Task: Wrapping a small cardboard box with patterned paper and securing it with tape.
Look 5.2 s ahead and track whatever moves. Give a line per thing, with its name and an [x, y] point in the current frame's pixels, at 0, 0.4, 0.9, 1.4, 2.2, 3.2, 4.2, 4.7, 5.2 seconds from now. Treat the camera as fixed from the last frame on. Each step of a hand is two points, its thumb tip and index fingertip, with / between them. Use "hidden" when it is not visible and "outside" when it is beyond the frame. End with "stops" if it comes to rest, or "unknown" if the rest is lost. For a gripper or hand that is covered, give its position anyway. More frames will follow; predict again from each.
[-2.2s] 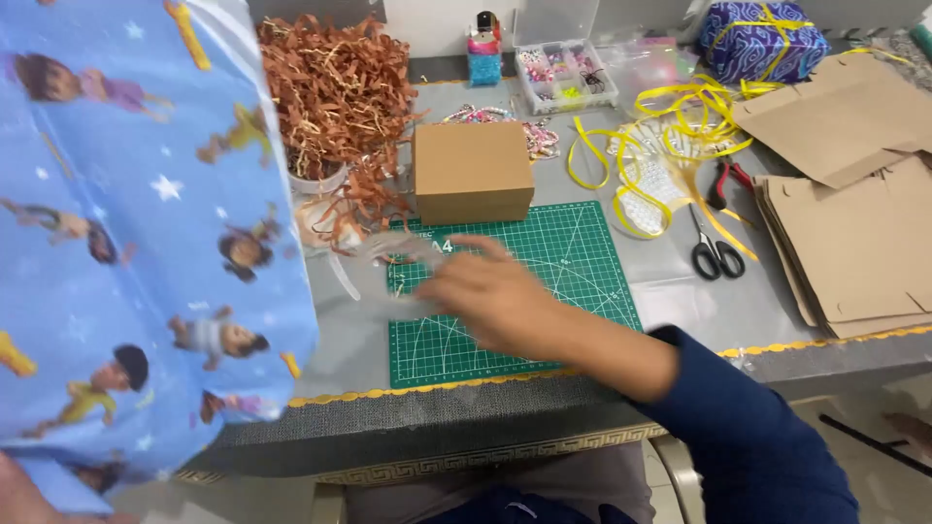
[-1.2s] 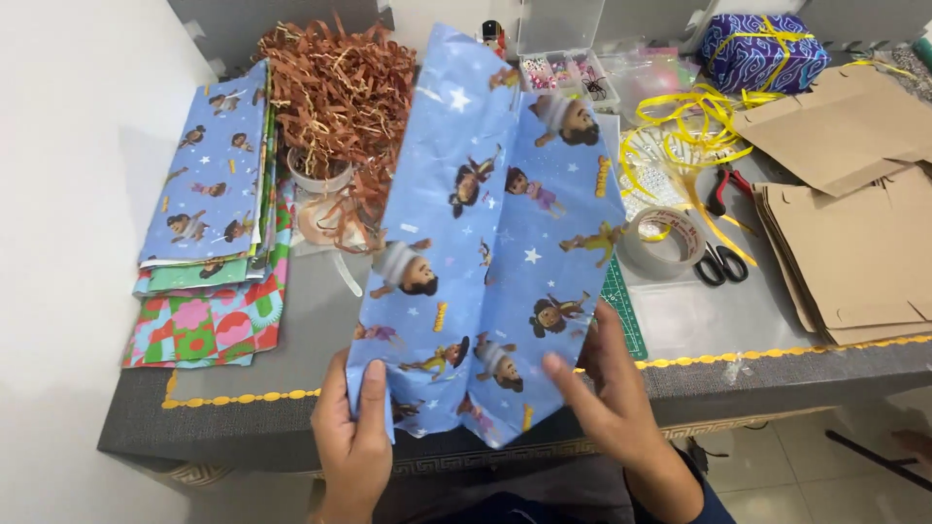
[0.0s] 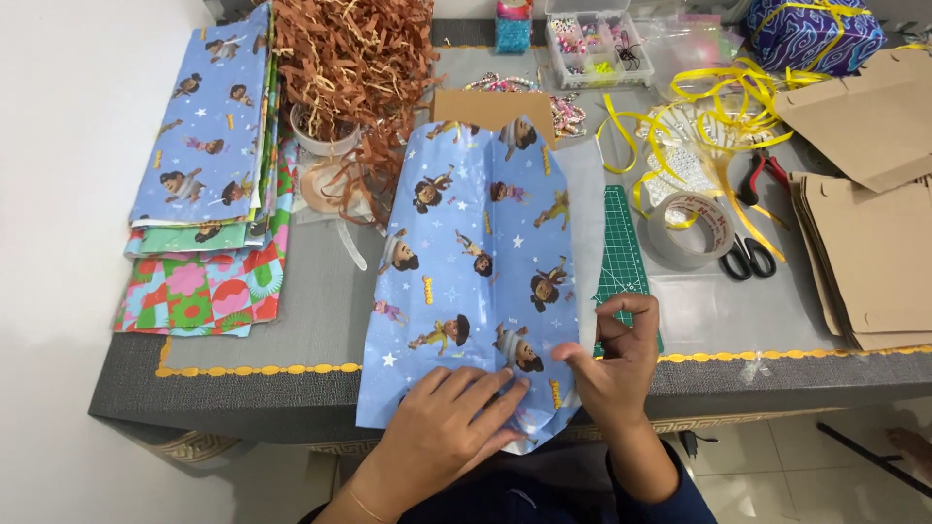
blue cartoon-print wrapping paper sheet: [481, 277] [492, 260] [433, 297] [432, 345] [444, 336] [442, 100] [474, 174] [470, 173] [468, 168]
small brown cardboard box: [492, 114] [492, 114] [492, 114] [492, 114] [484, 145] [499, 161] [477, 238] stops
left hand: [522, 437]/[522, 385] [456, 399]/[465, 392] [191, 413]/[184, 437] [208, 442]/[187, 472] [474, 426]/[489, 403] [338, 207]/[386, 180] [375, 338]/[408, 324] [399, 364]/[397, 365] [384, 305]/[384, 308]
right hand: [554, 351]/[606, 317] [592, 302]/[619, 296] [630, 321]/[627, 312] [620, 333]/[629, 308] [526, 191]/[528, 91] [550, 220]/[545, 113] [533, 290]/[508, 194] [536, 284]/[504, 200] [544, 342]/[518, 260]

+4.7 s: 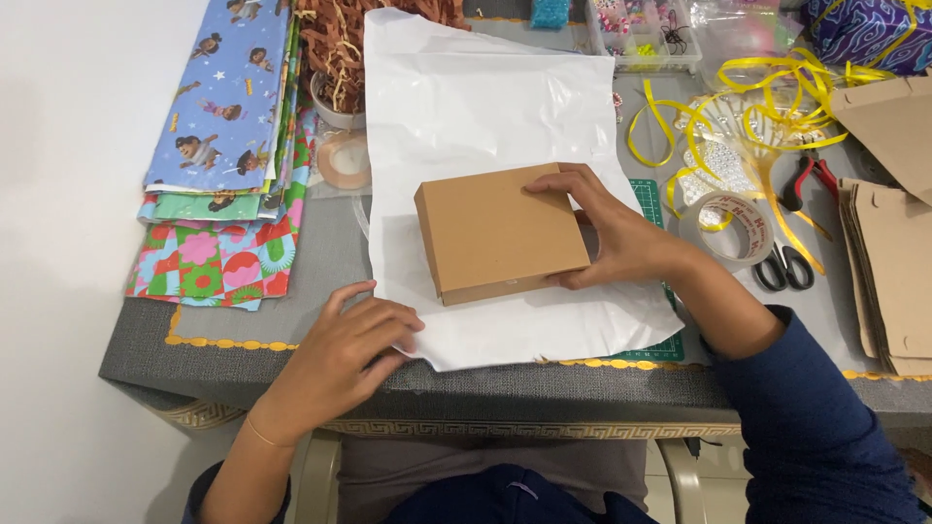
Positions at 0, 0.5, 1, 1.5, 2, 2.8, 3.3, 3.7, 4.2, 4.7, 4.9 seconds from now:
roll of clear tape: [725, 230] [725, 230] [725, 230] [725, 230] [725, 230] [725, 230] [725, 230] [725, 230] [736, 227] [577, 376] [540, 374]
left hand: [407, 355]/[405, 356] [396, 295]/[396, 297] [467, 325]/[457, 289] [472, 291]/[463, 289] [466, 285]/[444, 289] [440, 269]/[422, 278] [539, 331]/[543, 280] [538, 327]/[544, 282] [556, 317]/[550, 286] [552, 445]/[563, 396] [540, 453]/[545, 425]
right hand: [555, 282]/[528, 191] [561, 346]/[540, 258] [538, 289]/[543, 283] [549, 294]/[554, 292] [547, 281]/[550, 268] [560, 281]/[565, 269] [592, 284]/[590, 260] [666, 279]/[676, 265] [725, 262]/[735, 246] [621, 415]/[598, 406] [615, 399]/[603, 389]

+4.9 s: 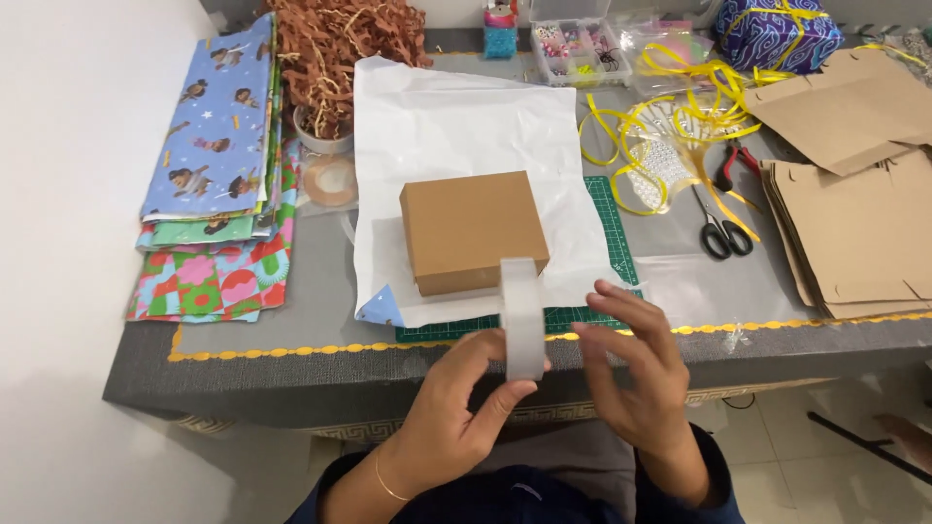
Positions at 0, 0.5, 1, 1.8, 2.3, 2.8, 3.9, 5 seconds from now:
roll of clear tape: [521, 319] [517, 320] [551, 368] [665, 310] [648, 281] [644, 285] [647, 294] [710, 309]
black-handled scissors: [719, 230] [719, 230] [719, 230] [710, 226] [738, 251] [739, 289] [721, 293] [712, 246]
left hand: [528, 382]/[530, 364] [530, 377]/[530, 367] [568, 419]/[560, 334] [689, 327]/[691, 267] [666, 300]/[672, 247] [665, 309]/[672, 250] [667, 315]/[674, 227] [618, 400]/[609, 259]
right hand: [589, 340]/[577, 330] [564, 350]/[571, 337] [590, 351]/[585, 354] [728, 241]/[730, 233] [751, 279]/[737, 244] [777, 321]/[742, 280] [744, 318]/[720, 281] [723, 283]/[705, 294]

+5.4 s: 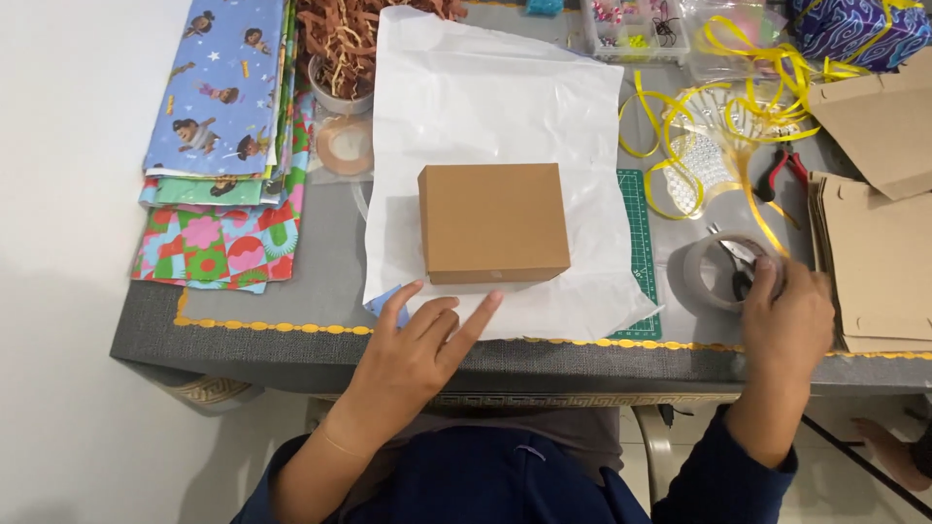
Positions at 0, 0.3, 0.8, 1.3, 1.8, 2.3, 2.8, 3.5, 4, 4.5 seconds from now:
left hand: [442, 315]/[491, 293] [443, 286]/[486, 271] [453, 265]/[487, 227] [417, 254]/[404, 173] [512, 318]/[541, 295] [521, 311]/[521, 260] [520, 307]/[526, 259] [519, 305]/[523, 283] stops
right hand: [764, 264]/[780, 267] [588, 321]/[607, 262] [551, 274]/[556, 275] [548, 269]/[555, 266] [547, 269]/[560, 263] [584, 246]/[611, 250] [557, 239]/[540, 240] [531, 246]/[536, 253] [522, 254]/[525, 250] [514, 252]/[533, 212]

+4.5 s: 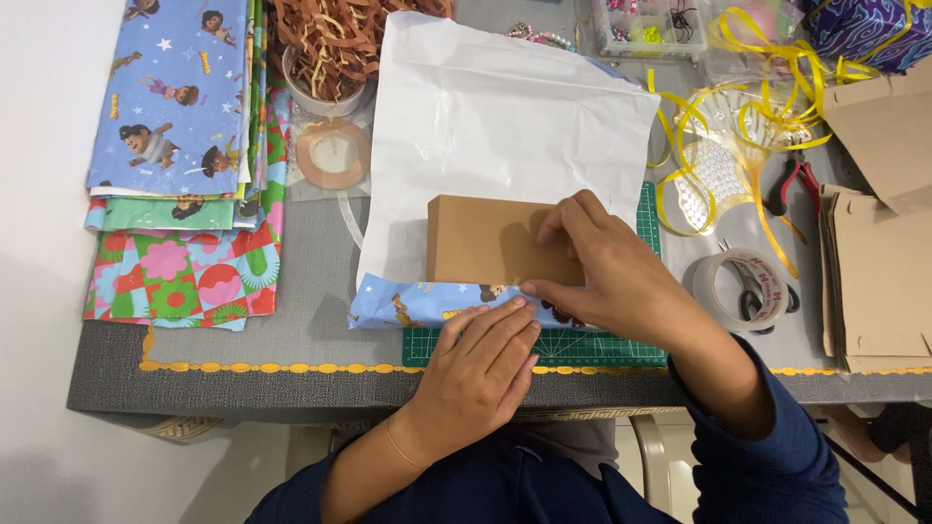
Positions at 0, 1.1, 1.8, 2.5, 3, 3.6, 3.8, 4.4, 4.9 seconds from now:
blue cartoon-print wrapping paper sheet: [507, 178] [507, 187] [512, 183] [524, 298] [532, 308] [640, 187] [548, 148] [511, 294] [539, 308]
left hand: [535, 355]/[538, 328] [522, 342]/[548, 319] [520, 321]/[554, 306] [499, 414]/[508, 389] [505, 234]/[483, 163] [549, 161]/[503, 121] [486, 214]/[501, 186] [516, 390]/[485, 368] [469, 327]/[447, 314]
right hand: [526, 287]/[547, 243] [539, 32]/[516, 33] [573, 58]/[580, 56] [510, 355]/[512, 350] [501, 382]/[492, 360] [633, 415]/[688, 277] [635, 318]/[697, 243] [643, 354]/[608, 316] [646, 367]/[671, 357]

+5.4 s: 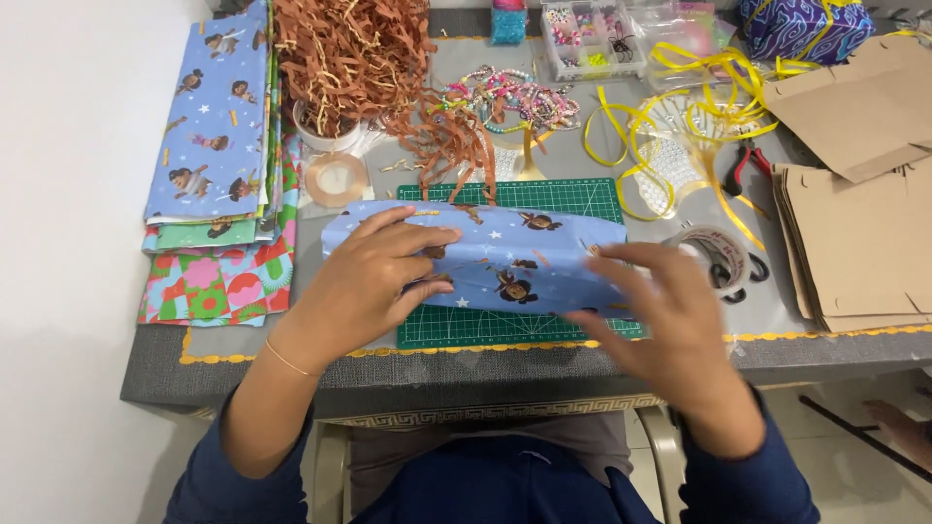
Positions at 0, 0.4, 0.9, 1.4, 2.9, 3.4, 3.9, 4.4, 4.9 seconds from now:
blue cartoon-print wrapping paper sheet: [481, 259] [475, 267] [476, 275] [479, 284] [488, 288] stops
roll of clear tape: [709, 261] [709, 261] [709, 261] [709, 261] [624, 350] [486, 362] [484, 355] [498, 366] [522, 411]
left hand: [450, 291]/[432, 283] [425, 321]/[390, 312] [376, 327]/[360, 310] [492, 344]/[496, 331] [542, 400]/[531, 365] [498, 416]/[507, 400] [486, 405]/[490, 397] [490, 406]/[514, 396] [536, 464]/[508, 374]
right hand: [578, 305]/[600, 262] [522, 297]/[542, 294] [517, 320]/[544, 322] [521, 332]/[534, 347] [641, 398]/[640, 391] [623, 412]/[593, 381] [615, 409]/[585, 395] [546, 389]/[544, 386] [585, 412]/[570, 421]

